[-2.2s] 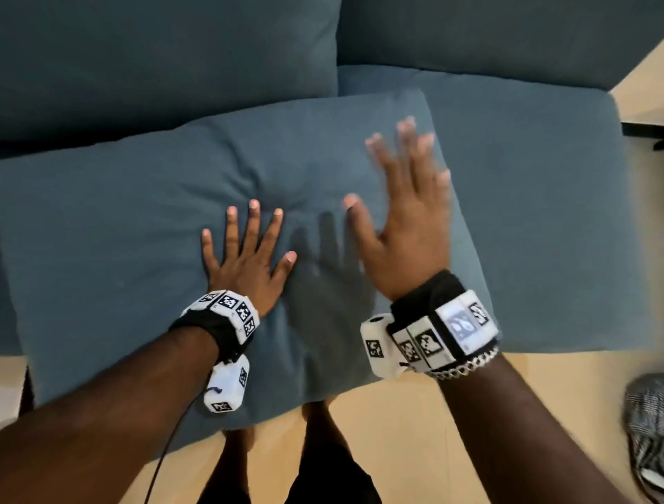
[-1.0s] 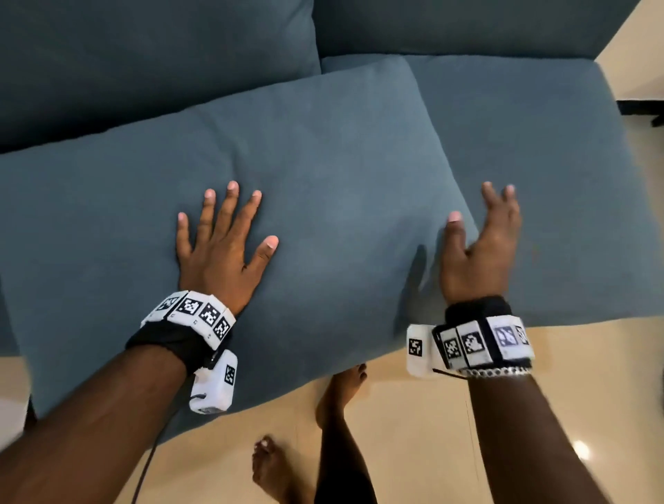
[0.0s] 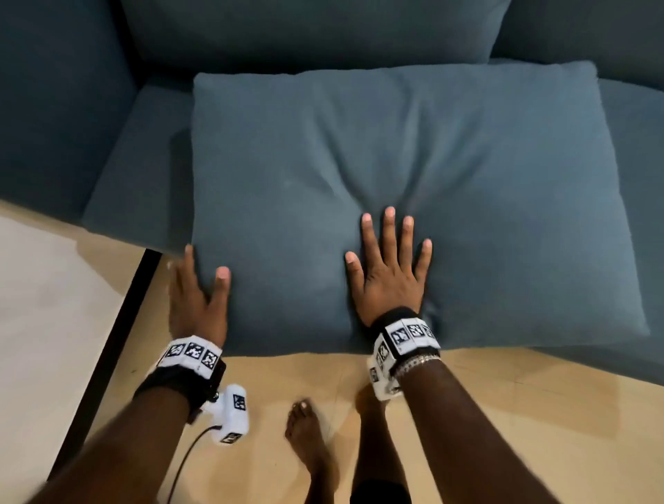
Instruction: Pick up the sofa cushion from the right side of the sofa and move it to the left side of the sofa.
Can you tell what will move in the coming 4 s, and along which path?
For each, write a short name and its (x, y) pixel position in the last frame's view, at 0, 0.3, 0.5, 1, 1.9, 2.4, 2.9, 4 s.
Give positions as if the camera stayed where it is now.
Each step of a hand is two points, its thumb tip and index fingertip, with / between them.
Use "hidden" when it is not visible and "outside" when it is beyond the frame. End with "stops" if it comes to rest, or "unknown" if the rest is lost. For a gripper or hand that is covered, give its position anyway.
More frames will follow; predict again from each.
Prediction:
blue-grey zippered sofa cushion: (410, 208) (414, 208) (403, 204) (411, 202) (397, 195) (415, 198) (426, 183) (413, 208)
left hand: (222, 267)/(193, 253) (179, 303)/(223, 297) (186, 283)/(222, 281) (194, 264)/(219, 259) (270, 264)/(257, 280) (436, 327)/(420, 321) (446, 206)/(443, 168) (350, 244)/(361, 203)
right hand: (347, 249)/(368, 209) (316, 232)/(342, 179) (240, 279)/(250, 233) (278, 236)/(288, 179) (456, 205)/(491, 158) (521, 242)/(563, 206) (510, 250)/(543, 209) (390, 288)/(421, 246)

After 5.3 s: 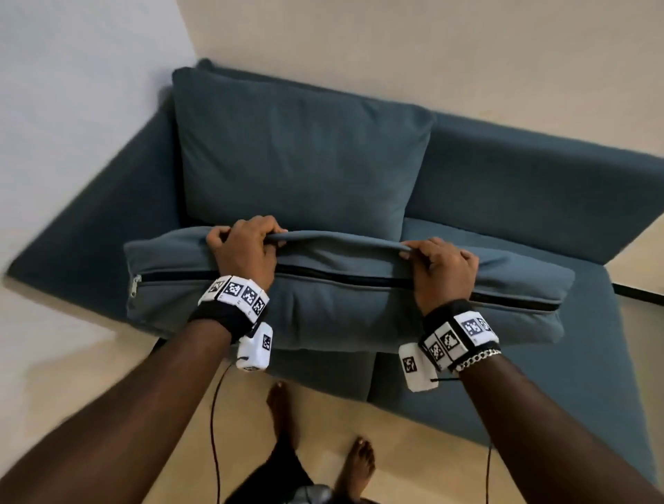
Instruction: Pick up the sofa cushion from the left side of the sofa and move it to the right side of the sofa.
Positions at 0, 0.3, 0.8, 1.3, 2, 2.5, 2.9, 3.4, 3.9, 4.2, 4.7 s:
blue-grey zippered sofa cushion: (348, 291) (339, 262) (321, 243) (336, 241) (350, 242) (340, 254) (339, 254) (334, 258) (343, 242) (352, 242) (340, 238)
left hand: (269, 248)/(276, 242) (338, 226)/(326, 205) (399, 251)/(393, 198) (396, 274)/(396, 207) (396, 267)/(387, 196) (359, 267)/(359, 213) (350, 276)/(348, 219) (326, 270)/(328, 211) (309, 268)/(312, 199) (311, 267)/(307, 199) (262, 238)/(264, 189)
right hand: (410, 250)/(405, 248) (389, 219)/(387, 206) (459, 181)/(464, 169) (472, 219)/(478, 211) (429, 212)/(427, 202) (391, 240)/(394, 235) (373, 242)/(377, 228) (348, 235)/(359, 232) (331, 203)/(334, 201) (320, 226)/(323, 214) (299, 209)/(306, 209)

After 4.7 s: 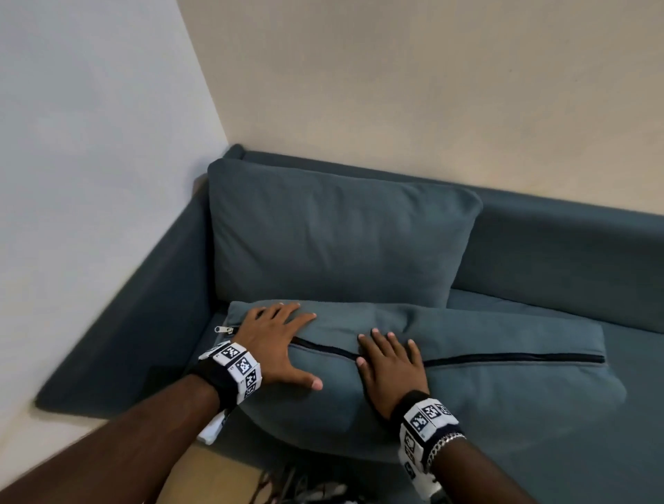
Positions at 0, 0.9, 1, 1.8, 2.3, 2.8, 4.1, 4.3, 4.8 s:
blue-grey zippered sofa cushion: (410, 376) (378, 375) (376, 370) (377, 377) (381, 372) (376, 376) (414, 433) (420, 485) (384, 440)
left hand: (321, 380)/(315, 308) (269, 355)/(273, 311) (264, 341)/(258, 300) (232, 306)/(242, 307) (200, 303)/(243, 312) (253, 338)/(242, 300) (304, 416)/(318, 396) (327, 384)/(321, 388) (381, 400)/(367, 361)
right hand: (363, 347)/(362, 329) (299, 345)/(319, 327) (294, 319)/(307, 294) (256, 338)/(272, 310) (214, 320)/(222, 287) (251, 350)/(257, 317) (517, 429)/(513, 419) (515, 409)/(516, 404) (438, 402)/(442, 376)

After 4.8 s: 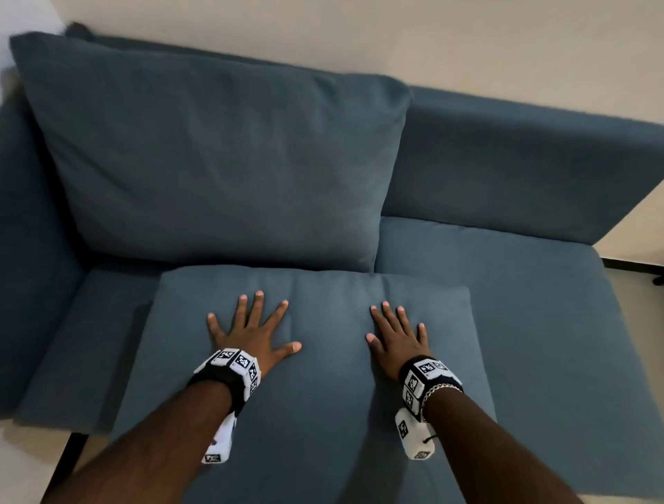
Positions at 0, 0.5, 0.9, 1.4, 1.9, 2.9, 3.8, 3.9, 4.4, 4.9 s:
blue-grey zippered sofa cushion: (306, 390) (314, 390) (305, 386) (298, 387) (294, 393) (278, 394) (274, 395) (277, 397) (294, 394) (305, 393)
left hand: (299, 345)/(283, 302) (300, 343)/(281, 302) (300, 346)/(282, 305) (298, 351)/(282, 305) (244, 367)/(233, 313) (161, 387)/(138, 348) (181, 375)/(170, 336) (190, 368)/(181, 331) (268, 373)/(259, 332) (307, 366)/(302, 332)
right hand: (368, 337)/(373, 308) (456, 251)/(492, 229) (424, 248)/(443, 231) (330, 300)/(343, 279) (275, 310)/(293, 289) (136, 293)/(155, 269) (157, 314)/(178, 273) (191, 324)/(210, 284) (269, 371)/(273, 335) (325, 359)/(328, 323)

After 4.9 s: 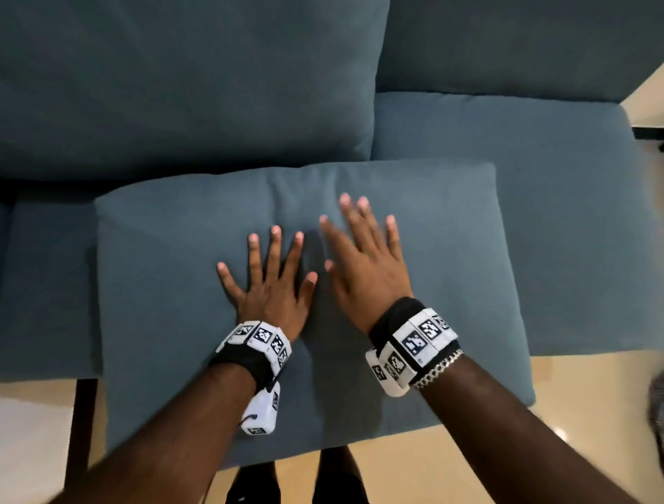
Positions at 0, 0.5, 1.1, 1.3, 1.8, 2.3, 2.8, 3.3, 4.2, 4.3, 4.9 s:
blue-grey zippered sofa cushion: (311, 307) (318, 297) (324, 297) (316, 300) (313, 300) (304, 312) (305, 314) (302, 319) (298, 328) (314, 311) (288, 340)
left hand: (309, 278)/(296, 240) (320, 258)/(300, 225) (321, 262)/(300, 229) (319, 259)/(300, 226) (319, 262)/(301, 227) (319, 302)/(303, 251) (274, 358)/(267, 309) (208, 358)/(188, 311) (148, 379)/(111, 339) (116, 384)/(121, 360) (94, 389)/(132, 371)
right hand: (331, 266)/(327, 222) (444, 206)/(472, 163) (447, 247)/(459, 223) (536, 220)/(562, 191) (522, 269)/(547, 242) (439, 304)/(468, 275) (348, 316)/(376, 280) (283, 309)/(308, 271) (132, 337)/(153, 283) (102, 358)/(105, 306) (93, 433)/(100, 384)

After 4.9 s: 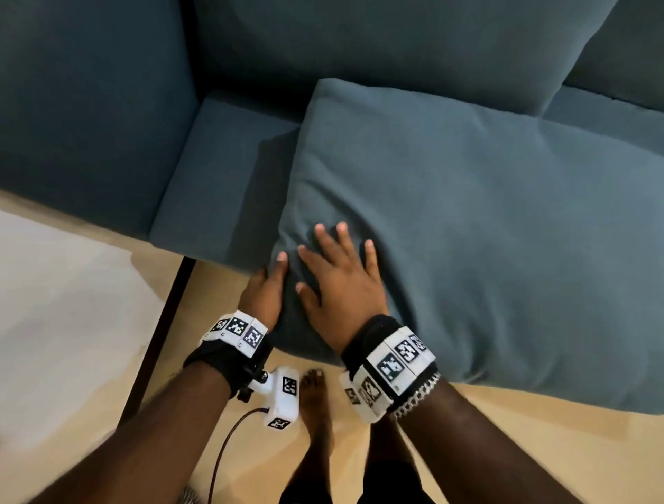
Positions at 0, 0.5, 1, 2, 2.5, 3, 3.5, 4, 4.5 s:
blue-grey zippered sofa cushion: (488, 247) (493, 238) (497, 236) (494, 230) (499, 233) (492, 241) (498, 233) (498, 227) (492, 239)
left hand: (282, 247)/(286, 255) (286, 234)/(290, 249) (331, 238)/(289, 234) (411, 222)/(419, 192) (418, 224)/(419, 193) (476, 253)/(441, 211) (523, 238)/(528, 207) (518, 251)/(525, 218) (469, 375)/(495, 294)
right hand: (300, 273)/(305, 237) (383, 245)/(400, 199) (411, 239)/(433, 193) (487, 248)/(513, 208) (470, 271)/(482, 236) (510, 276)/(513, 245) (549, 300)/(573, 269) outside (589, 362)/(636, 335)

